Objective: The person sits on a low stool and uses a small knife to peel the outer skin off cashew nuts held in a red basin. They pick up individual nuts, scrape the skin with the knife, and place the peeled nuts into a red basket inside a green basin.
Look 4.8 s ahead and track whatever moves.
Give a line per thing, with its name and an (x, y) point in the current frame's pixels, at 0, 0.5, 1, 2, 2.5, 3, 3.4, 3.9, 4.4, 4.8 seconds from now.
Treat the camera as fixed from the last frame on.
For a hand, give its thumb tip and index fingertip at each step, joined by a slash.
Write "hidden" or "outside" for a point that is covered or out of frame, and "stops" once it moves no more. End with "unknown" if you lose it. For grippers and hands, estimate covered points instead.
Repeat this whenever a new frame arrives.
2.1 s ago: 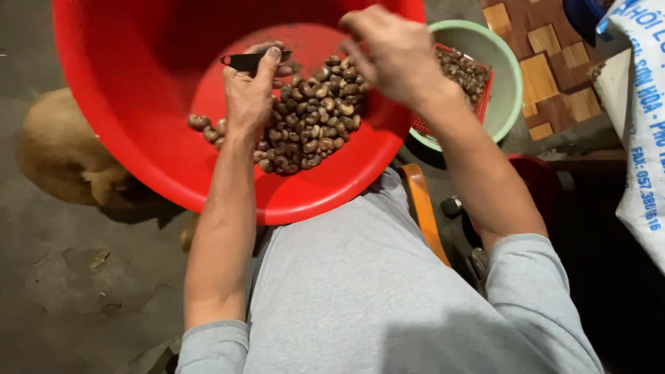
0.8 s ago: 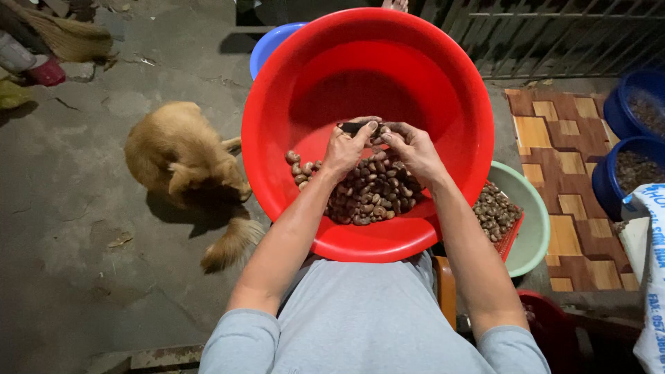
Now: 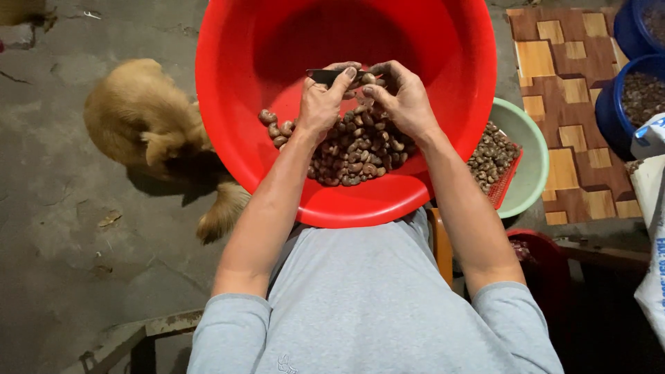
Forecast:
cashew nut: (368, 79) (370, 76) (369, 81) (376, 80) (371, 85) (373, 82) (462, 70) hidden hidden hidden
right hand: (365, 88)/(370, 74) (372, 77)/(368, 70) (368, 83)/(375, 77) (372, 85)/(380, 70) (367, 90)/(377, 65) (371, 89)/(376, 73) (454, 75)/(463, 68) (569, 74)/(574, 68) (354, 118)/(352, 90) (364, 118)/(372, 107)

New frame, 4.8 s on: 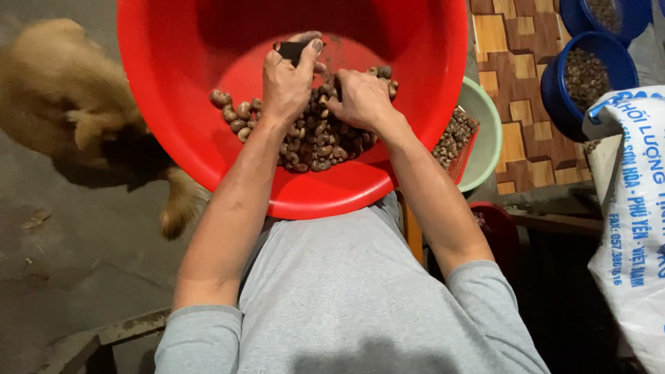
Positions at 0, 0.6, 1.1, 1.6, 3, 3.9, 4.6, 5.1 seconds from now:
small black knife: (295, 51) (295, 52) (287, 55) (291, 58) (296, 61) (302, 64) (292, 60) (302, 66)
cashew nut: hidden (340, 51) (329, 51) (335, 50) (337, 55) (341, 58) (343, 62) (452, 40)
left hand: (316, 42)/(320, 38) (325, 44)/(332, 38) (320, 44)/(324, 40) (326, 48)/(329, 44) (327, 54)/(330, 47) (337, 55)/(339, 49) (324, 52)/(325, 46) (328, 63)/(328, 72)
right hand: (334, 99)/(342, 87) (334, 60)/(332, 40) (320, 58)/(325, 36) (329, 60)/(341, 37) (334, 61)/(341, 42) (336, 65)/(335, 43) (338, 70)/(344, 54) (436, 52)/(465, 22)

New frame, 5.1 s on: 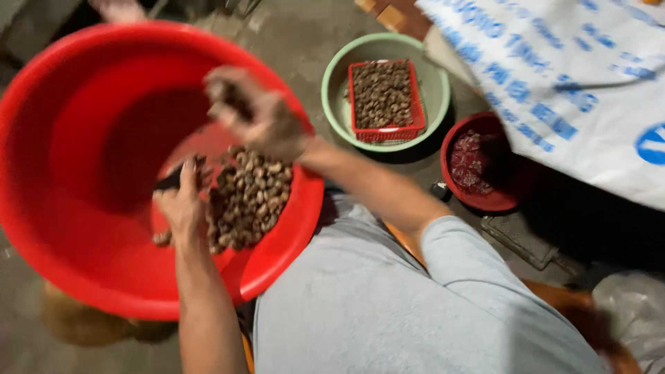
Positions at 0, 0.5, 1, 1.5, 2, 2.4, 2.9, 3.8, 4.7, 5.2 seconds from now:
small black knife: (173, 180) (172, 180) (167, 176) (174, 171) (165, 178) (160, 180) (148, 188) (143, 189) (152, 184) (151, 184)
left hand: (189, 161)/(199, 165) (185, 165)/(193, 161) (176, 162)/(178, 154) (180, 162)/(180, 154) (173, 161)/(170, 151) (170, 161)/(169, 152) (166, 162)/(166, 156) (160, 161)/(161, 157) (166, 161)/(166, 153) (166, 160)/(167, 153)
right hand: (219, 108)/(211, 74) (335, 47)/(365, 13) (203, 149)/(191, 131) (228, 153)/(226, 138) (184, 157)/(181, 144) (180, 166)/(173, 153) (184, 165)/(173, 147) (183, 165)/(180, 152) (188, 169)/(186, 154) (186, 163)/(176, 146)

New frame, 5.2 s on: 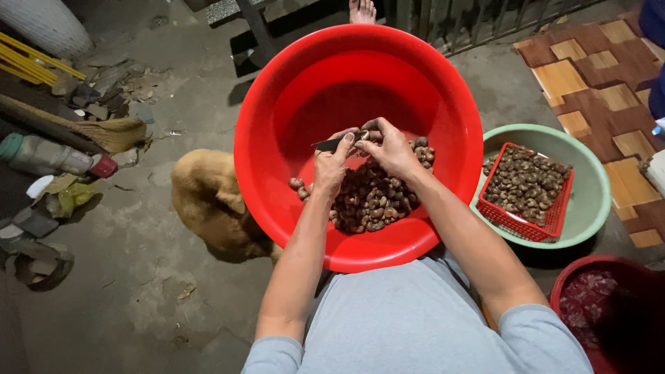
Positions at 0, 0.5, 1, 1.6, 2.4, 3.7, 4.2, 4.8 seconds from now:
cashew nut: (371, 136) (363, 136) (453, 110) hidden hidden hidden hidden hidden
right hand: (361, 143)/(361, 128) (356, 143)/(364, 129) (442, 112)/(458, 98) (502, 118)/(514, 102) (379, 178)/(383, 164) (374, 135)/(378, 127) stops

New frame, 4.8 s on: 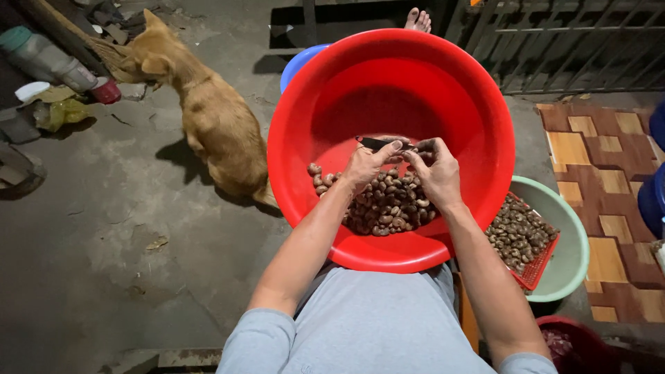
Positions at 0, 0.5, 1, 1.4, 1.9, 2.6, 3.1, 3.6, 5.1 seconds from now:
cashew nut: (409, 149) (409, 150) (408, 149) (414, 143) (549, 164) hidden hidden hidden hidden
left hand: (403, 145)/(405, 144) (407, 141)/(406, 141) (409, 143)/(408, 140) (401, 140)/(402, 135) (391, 144)/(394, 144) (391, 145)/(393, 143) (387, 145)/(389, 140) (392, 148)/(395, 143) (395, 139)/(401, 134)
right hand: (409, 152)/(417, 147) (407, 154)/(415, 149) (405, 154)/(408, 152) (413, 147)/(415, 145) (548, 162)/(553, 163) (469, 159)/(468, 151) (389, 192)/(390, 178) (385, 184)/(385, 179) (406, 145)/(406, 142)

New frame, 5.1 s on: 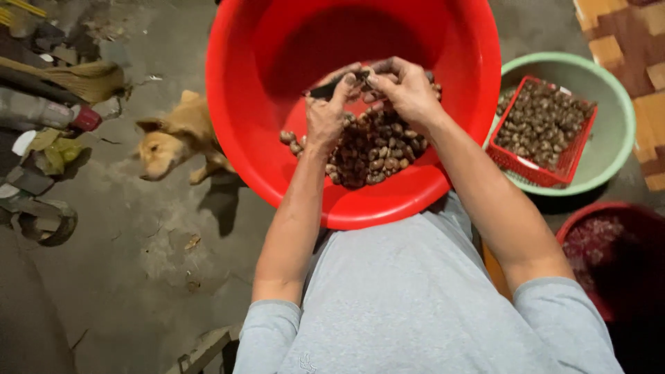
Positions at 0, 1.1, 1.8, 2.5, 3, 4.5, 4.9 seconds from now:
small black knife: (328, 89) (332, 91) (329, 88) (356, 81) (350, 87) (343, 91) (337, 88)
cashew nut: (369, 76) (369, 77) (372, 76) (390, 76) (384, 80) (380, 90) (406, 67)
left hand: (350, 77)/(357, 68) (361, 78)/(364, 71) (351, 73)/(358, 67) (376, 73)/(380, 65) (372, 77)/(375, 67) (366, 82)/(373, 81) (356, 77)/(363, 75)
right hand: (369, 77)/(369, 73) (369, 81)/(373, 74) (368, 82)/(370, 73) (390, 82)/(393, 74) (385, 83)/(397, 73) (378, 95)/(378, 80) (406, 74)/(408, 59)

